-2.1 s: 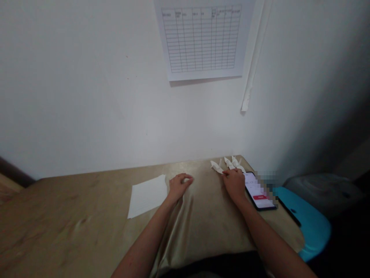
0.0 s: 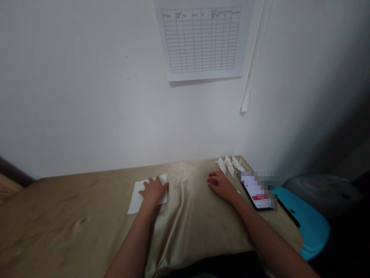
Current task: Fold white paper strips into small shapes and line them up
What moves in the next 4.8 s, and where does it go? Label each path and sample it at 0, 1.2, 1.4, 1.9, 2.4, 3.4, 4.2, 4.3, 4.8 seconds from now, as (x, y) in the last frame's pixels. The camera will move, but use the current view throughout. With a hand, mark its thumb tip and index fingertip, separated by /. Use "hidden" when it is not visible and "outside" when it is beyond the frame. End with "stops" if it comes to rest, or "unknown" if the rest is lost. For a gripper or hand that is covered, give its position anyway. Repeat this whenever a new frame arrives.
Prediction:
white paper sheet: (149, 193) (163, 189) (185, 189) (189, 189) (199, 188) (207, 185) stops
left hand: (167, 182)/(158, 180) (181, 175)/(181, 172) (193, 182)/(194, 173) (181, 191)/(185, 184) (199, 195)/(199, 182) (192, 194)/(191, 181) (205, 188)/(205, 177) (204, 188)/(203, 176) (202, 191)/(195, 177)
right hand: (210, 183)/(207, 181) (212, 181)/(210, 180) (211, 181)/(210, 181) (212, 181)/(210, 181) (206, 184)/(202, 177) (209, 188)/(211, 175) (208, 186)/(204, 176) (208, 186)/(205, 175) (206, 189)/(214, 173)

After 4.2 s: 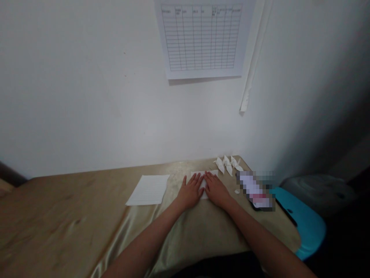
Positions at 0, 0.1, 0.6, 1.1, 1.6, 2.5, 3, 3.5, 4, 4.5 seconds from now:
left hand: (203, 189)/(204, 177) (203, 189)/(202, 177) (201, 191)/(194, 177) (195, 199)/(198, 186) (197, 208)/(201, 189) (187, 188)/(188, 181) (191, 197)/(194, 187) (191, 195)/(193, 186) (189, 193)/(193, 185) (189, 193)/(192, 185)
right hand: (207, 186)/(202, 176) (207, 186)/(204, 175) (205, 189)/(213, 174) (202, 205)/(199, 184) (205, 204)/(198, 190) (207, 189)/(206, 180) (205, 190)/(206, 186) stops

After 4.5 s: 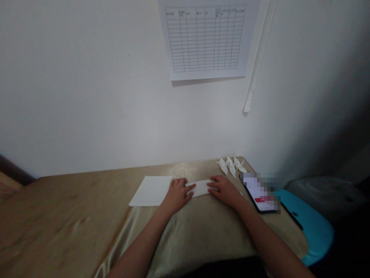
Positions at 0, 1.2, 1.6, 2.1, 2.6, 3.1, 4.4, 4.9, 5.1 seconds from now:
left hand: (193, 193)/(196, 185) (192, 193)/(195, 185) (199, 193)/(195, 186) (199, 195)/(194, 185) (189, 198)/(192, 186) (187, 199)/(190, 187) (195, 193)/(193, 184) (188, 197)/(191, 186) (189, 194)/(191, 186)
right hand: (210, 190)/(207, 185) (214, 187)/(214, 187) (208, 191)/(208, 185) (207, 193)/(208, 182) (222, 192)/(211, 181) (223, 191)/(211, 182) (212, 189)/(210, 178) (222, 186)/(212, 178) (222, 185)/(212, 182)

